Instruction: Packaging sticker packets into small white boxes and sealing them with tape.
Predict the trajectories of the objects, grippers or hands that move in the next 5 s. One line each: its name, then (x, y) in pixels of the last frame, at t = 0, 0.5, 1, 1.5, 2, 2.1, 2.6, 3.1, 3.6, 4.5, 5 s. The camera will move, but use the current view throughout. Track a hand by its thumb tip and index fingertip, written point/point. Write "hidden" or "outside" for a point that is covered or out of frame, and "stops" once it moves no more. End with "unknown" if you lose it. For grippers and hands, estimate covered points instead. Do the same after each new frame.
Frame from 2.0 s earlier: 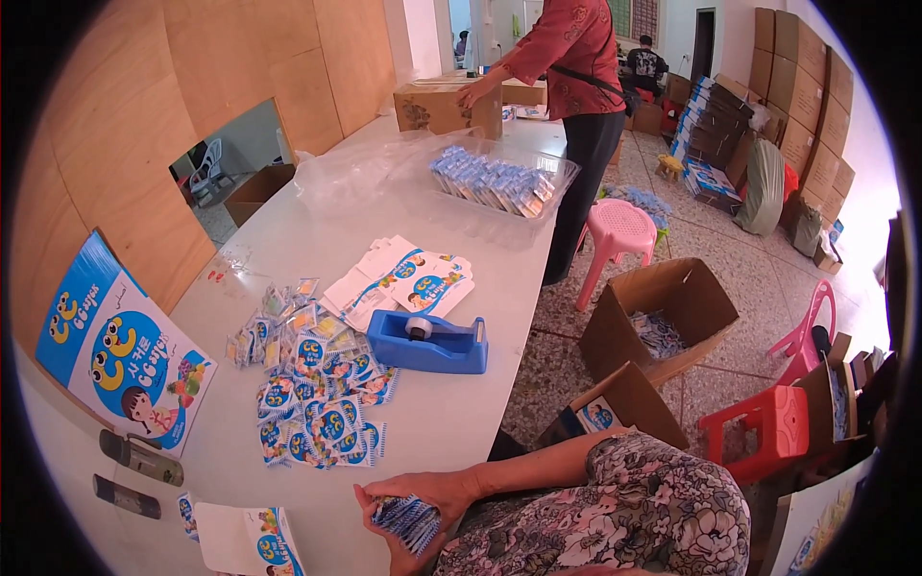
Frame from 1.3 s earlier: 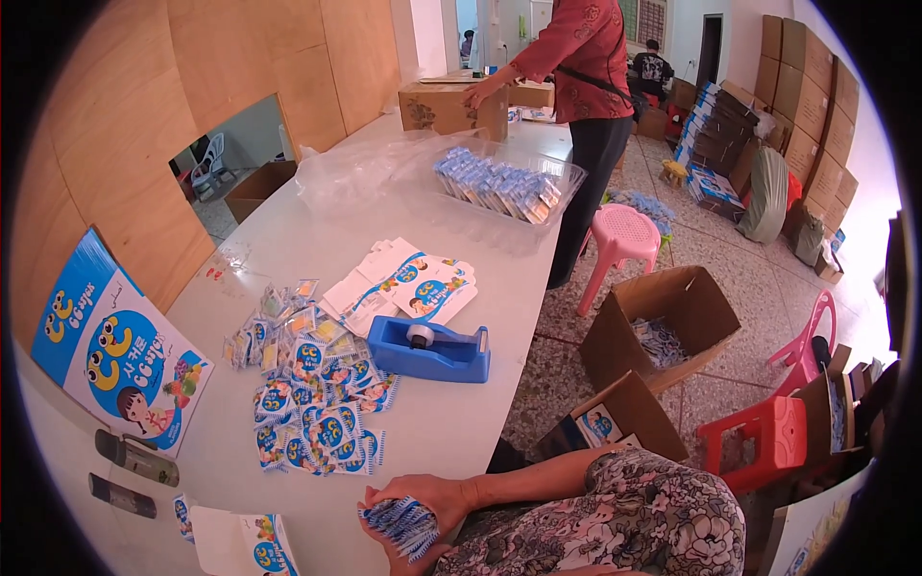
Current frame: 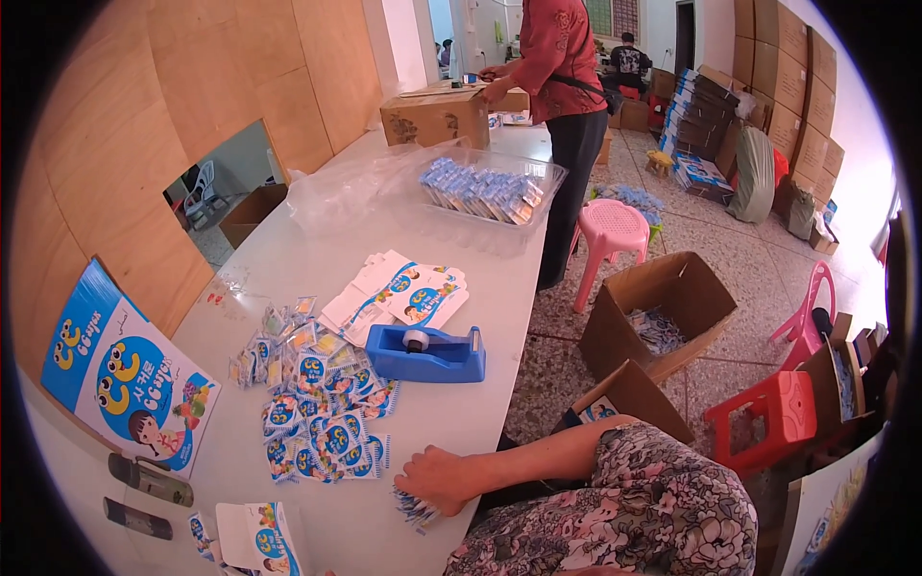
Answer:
small white printed box with lid: (259, 539) (259, 539) (274, 516) (285, 524) (312, 515) (310, 516) (312, 515) (348, 521) (365, 522) (370, 515) (370, 508)
stack of blue and white sticker packets: (418, 505) (420, 506) (424, 508) (434, 492) (432, 495) (430, 499) (422, 505) (435, 497) (341, 507) (370, 509) (373, 511)
left hand: outside (310, 567)/(265, 568) (302, 545)/(258, 541) (340, 538)/(274, 543) (360, 570)/(337, 555) (377, 574)/(317, 568) (367, 552)/(288, 551) (399, 547)/(321, 554) (417, 531)/(341, 543) stops
right hand: (444, 499)/(415, 482) (445, 502)/(416, 484) (447, 501)/(407, 484) (454, 499)/(410, 476) (448, 496)/(411, 478) (449, 496)/(412, 481) (445, 500)/(410, 485) (455, 503)/(418, 480) (365, 529)/(325, 479) (360, 487)/(356, 483) (382, 520)/(368, 512)

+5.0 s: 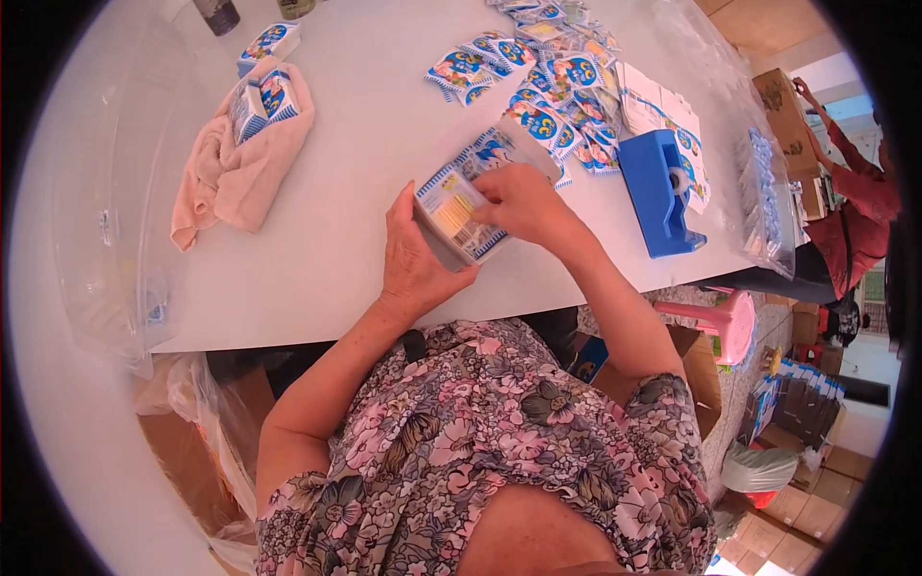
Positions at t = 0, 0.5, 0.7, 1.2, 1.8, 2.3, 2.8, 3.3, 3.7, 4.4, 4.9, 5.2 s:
small white printed box with lid: (478, 194) (471, 194) (464, 194) (456, 198) (382, 199) (359, 181) stops
stack of blue and white sticker packets: (470, 199) (465, 197) (462, 196) (455, 202) (386, 201) (364, 183) stops
stack of blue and white sticker packets: hidden hidden hidden hidden hidden (495, 231) (504, 245) (497, 240) (504, 245) stops
left hand: (474, 264)/(406, 185) (473, 265)/(403, 188) (464, 267)/(391, 193) (453, 263)/(380, 183) (454, 253)/(479, 203) (476, 247)/(495, 207) (486, 247)/(487, 238) (484, 253)/(482, 237) (482, 256)/(490, 242) (485, 259)/(497, 240) (485, 258)/(498, 237) (487, 260)/(502, 224)
right hand: (474, 216)/(470, 195) (490, 202)/(495, 172) (486, 197)/(489, 192) (491, 196)/(489, 195) (508, 168)/(509, 144) (509, 232)/(505, 208) (547, 191)/(548, 174) (519, 178)/(528, 155) (545, 191)/(544, 173) (535, 210)/(540, 191) (523, 192)/(525, 188) (480, 123)/(494, 121)

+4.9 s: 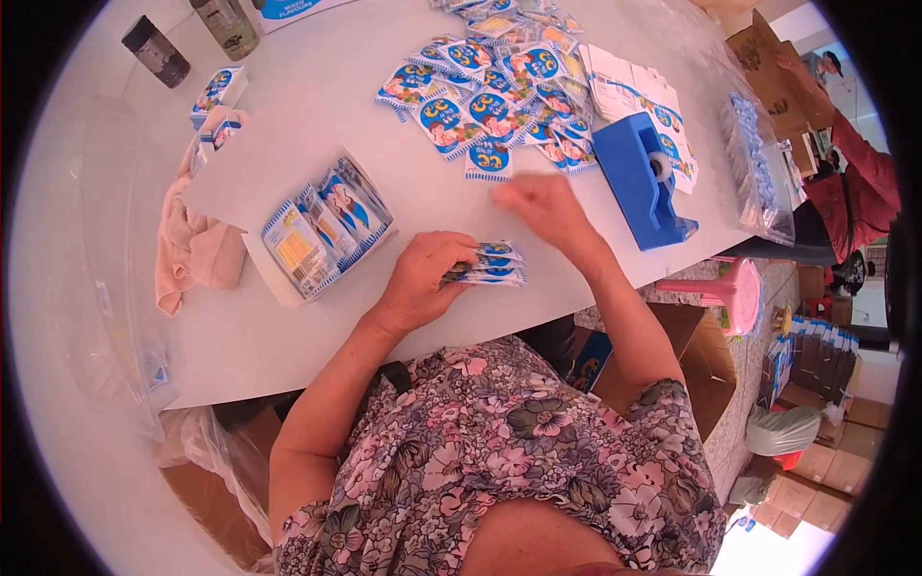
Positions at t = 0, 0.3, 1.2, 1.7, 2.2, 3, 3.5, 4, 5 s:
stack of blue and white sticker packets: (486, 265) (483, 264) (487, 259) (484, 265) (485, 254) (481, 245) (478, 243) (476, 246) (481, 256)
left hand: (465, 279)/(473, 258) (467, 281)/(475, 244) (462, 287)/(476, 259) (464, 282)/(473, 255) (472, 278)/(471, 242) (475, 274)/(463, 233) (474, 276)/(462, 231) (473, 281)/(461, 229) (476, 277)/(463, 244)
right hand: (495, 204)/(498, 198) (441, 136)/(456, 132) (506, 153)/(502, 143) (521, 238)/(497, 220) (494, 144)/(509, 132) (530, 277)/(529, 257) (521, 279)/(518, 258) (516, 263)/(507, 225) (501, 209)/(490, 202)

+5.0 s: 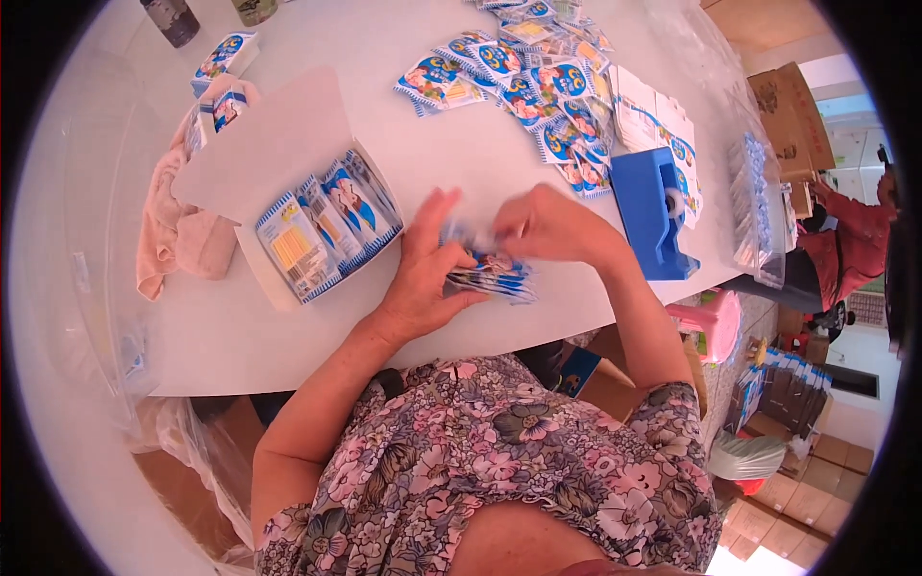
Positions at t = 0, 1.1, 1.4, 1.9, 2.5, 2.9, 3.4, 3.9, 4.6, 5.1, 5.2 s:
left hand: (478, 291)/(471, 258) (476, 302)/(472, 249) (484, 314)/(479, 257) (487, 310)/(476, 264) (484, 310)/(478, 237) (485, 307)/(486, 255) (485, 304)/(480, 252) (486, 313)/(477, 243) (481, 300)/(475, 250) (480, 315)/(479, 237) (482, 315)/(480, 240)
right hand: (511, 224)/(500, 214) (456, 183)/(478, 168) (509, 217)/(503, 203) (508, 115)/(495, 97) (478, 85)/(452, 51) (477, 80)/(464, 59) (513, 136)/(506, 130) (474, 89)/(472, 85) (517, 232)/(501, 223) (570, 95)/(556, 81) (570, 100)/(560, 86)

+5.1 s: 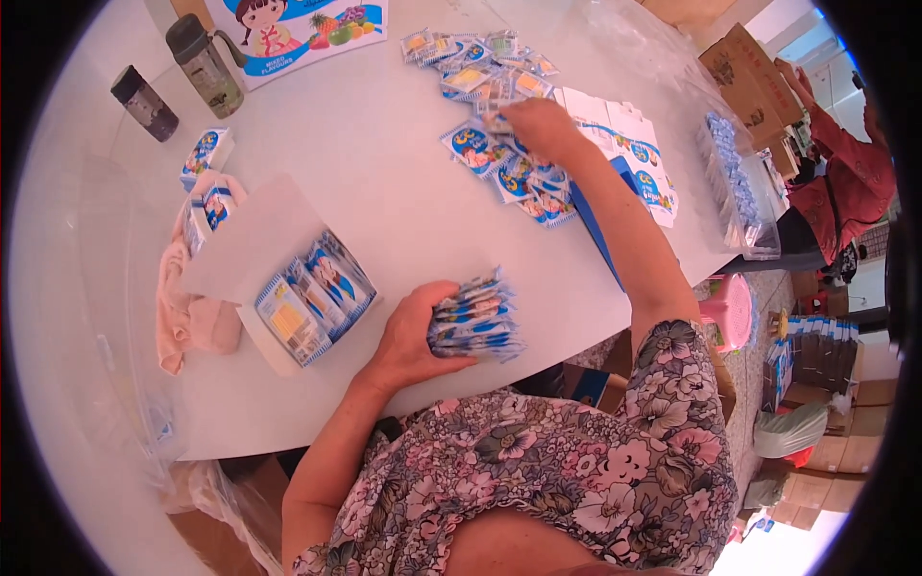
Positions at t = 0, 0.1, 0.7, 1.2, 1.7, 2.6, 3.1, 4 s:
small white printed box with lid: (308, 295) (308, 295) (308, 295) (308, 295) (308, 295) (375, 286) (355, 300) (355, 300)
stack of blue and white sticker packets: (316, 297) (316, 297) (316, 297) (316, 297) (316, 297) (376, 290) hidden hidden
stack of blue and white sticker packets: (474, 320) (474, 317) (452, 311) (486, 297) (491, 304) (495, 247) (375, 281) (368, 295)
left hand: (469, 357)/(452, 287) (470, 356)/(454, 289) (471, 359)/(431, 264) (501, 357)/(459, 240) (496, 376)/(437, 276) (406, 327)/(302, 291) (417, 346)/(314, 318) (421, 352)/(380, 286)
right hand: (521, 130)/(505, 119) (519, 135)/(508, 124) (481, 356)/(448, 282) (487, 349)/(492, 253) (486, 355)/(483, 273) (485, 304)/(480, 223) (375, 302)/(380, 231) (392, 274)/(383, 258)

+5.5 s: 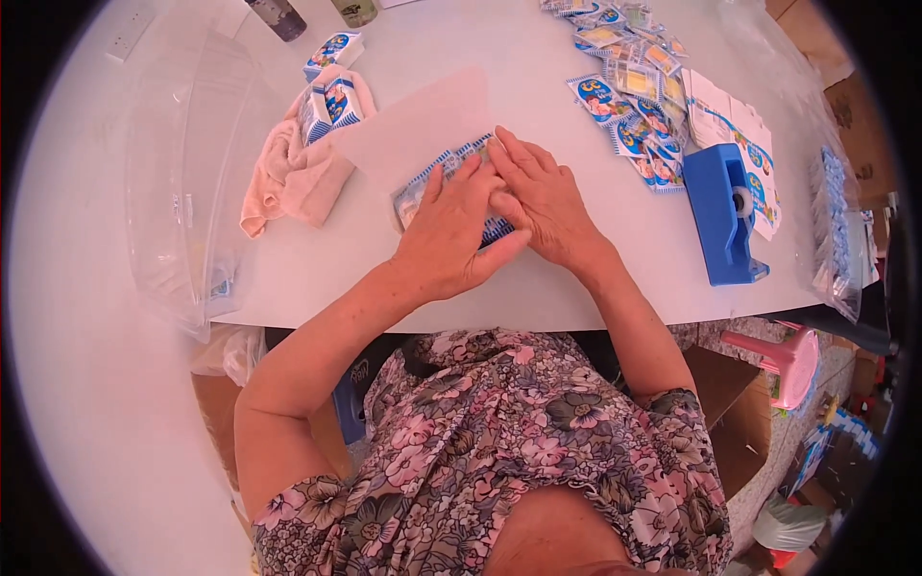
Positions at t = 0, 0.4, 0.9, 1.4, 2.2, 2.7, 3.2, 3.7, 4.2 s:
stack of blue and white sticker packets: (455, 187) (457, 186) (462, 210) (452, 219) (469, 208) stops
left hand: (521, 246)/(506, 169) (536, 252)/(518, 160) (524, 296)/(531, 205) (440, 291)/(393, 222) (493, 295)/(476, 201) (503, 291)/(505, 210) (510, 282)/(510, 204) (510, 292)/(517, 209) (483, 272)/(520, 218)
right hand: (489, 197)/(493, 148) (505, 193)/(497, 152) (521, 75)/(470, 103) (514, 221)/(513, 176) (539, 203)/(547, 150) (494, 233)/(510, 163) (513, 221)/(521, 162) (536, 198)/(514, 164) (505, 59)/(457, 100)

